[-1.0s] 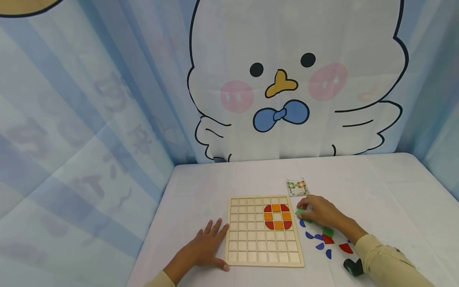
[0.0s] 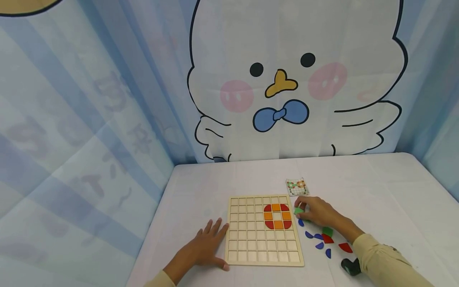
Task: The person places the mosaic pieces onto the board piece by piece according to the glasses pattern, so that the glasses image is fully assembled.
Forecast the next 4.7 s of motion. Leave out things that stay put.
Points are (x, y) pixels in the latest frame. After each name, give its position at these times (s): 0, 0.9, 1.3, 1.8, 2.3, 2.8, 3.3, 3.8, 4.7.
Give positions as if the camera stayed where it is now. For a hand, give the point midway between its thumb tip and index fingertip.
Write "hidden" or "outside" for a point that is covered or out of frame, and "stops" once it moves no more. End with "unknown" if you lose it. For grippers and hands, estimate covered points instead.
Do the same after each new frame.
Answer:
green square tile: (298, 210) (293, 209) (288, 211) (281, 214) (275, 215) (271, 215) (266, 215) (260, 215) (259, 216)
right hand: (295, 212) (289, 210) (285, 211) (281, 213) (276, 215) (272, 213) (267, 214) (262, 213) (261, 215)

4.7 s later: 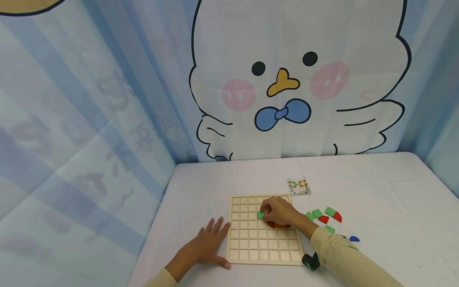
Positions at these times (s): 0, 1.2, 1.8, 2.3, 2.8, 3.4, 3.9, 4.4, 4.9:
green square tile: (310, 215) (310, 215) (310, 215) (310, 215) (309, 216) (309, 215) (305, 212) (299, 210) (290, 211)
right hand: (263, 214) (262, 213) (290, 206) (306, 213) (306, 215) (306, 216) (302, 212) (296, 211) (288, 210)

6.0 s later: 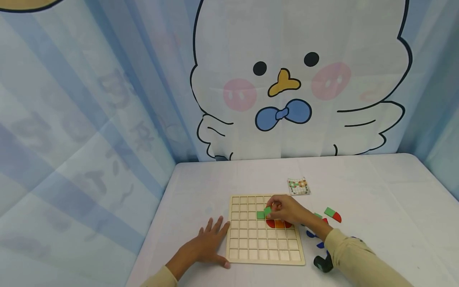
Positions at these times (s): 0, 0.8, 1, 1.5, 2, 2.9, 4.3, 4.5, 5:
green square tile: (268, 211) (258, 215) (256, 215) (250, 215) stops
right hand: (268, 211) (259, 213) (258, 214) (252, 214) (253, 215) (255, 214) (310, 214) (317, 218) (322, 222)

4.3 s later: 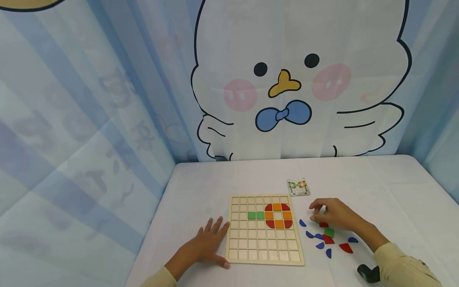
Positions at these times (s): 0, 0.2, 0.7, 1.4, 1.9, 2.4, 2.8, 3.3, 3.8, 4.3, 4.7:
red quarter-circle tile: (323, 224) (323, 224) (323, 222) (323, 221) (324, 221) (327, 220) (323, 215) (310, 214) (290, 210) (272, 207) (261, 207)
right hand: (309, 214) (316, 219) (321, 223) (320, 221) (322, 222) (323, 222) (317, 218) (305, 216) (287, 211) (272, 207) (260, 207)

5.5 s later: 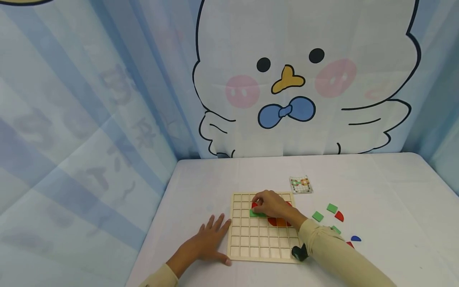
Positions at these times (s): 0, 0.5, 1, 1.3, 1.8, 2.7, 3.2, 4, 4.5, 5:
green square tile: (332, 208) (332, 208) (332, 208) (332, 208) (332, 208) (332, 208) (332, 208) (331, 208) (331, 206) (323, 203)
right hand: (253, 205) (255, 204) (254, 204) (254, 204) (254, 205) (283, 197) (318, 202) (330, 208) (328, 207) (320, 204)

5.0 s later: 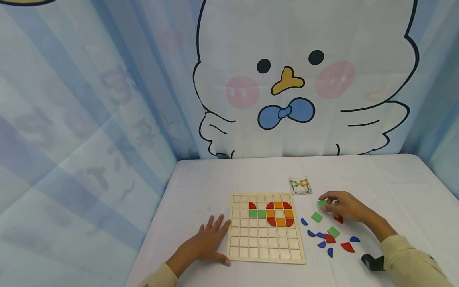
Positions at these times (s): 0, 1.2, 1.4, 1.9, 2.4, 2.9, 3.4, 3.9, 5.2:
green square tile: (322, 203) (293, 199) (288, 198) (275, 195) (262, 200) (251, 204) (246, 205) stops
right hand: (319, 204) (293, 198) (289, 196) (276, 194) (263, 199) (252, 202) (248, 205) (247, 206) (260, 202)

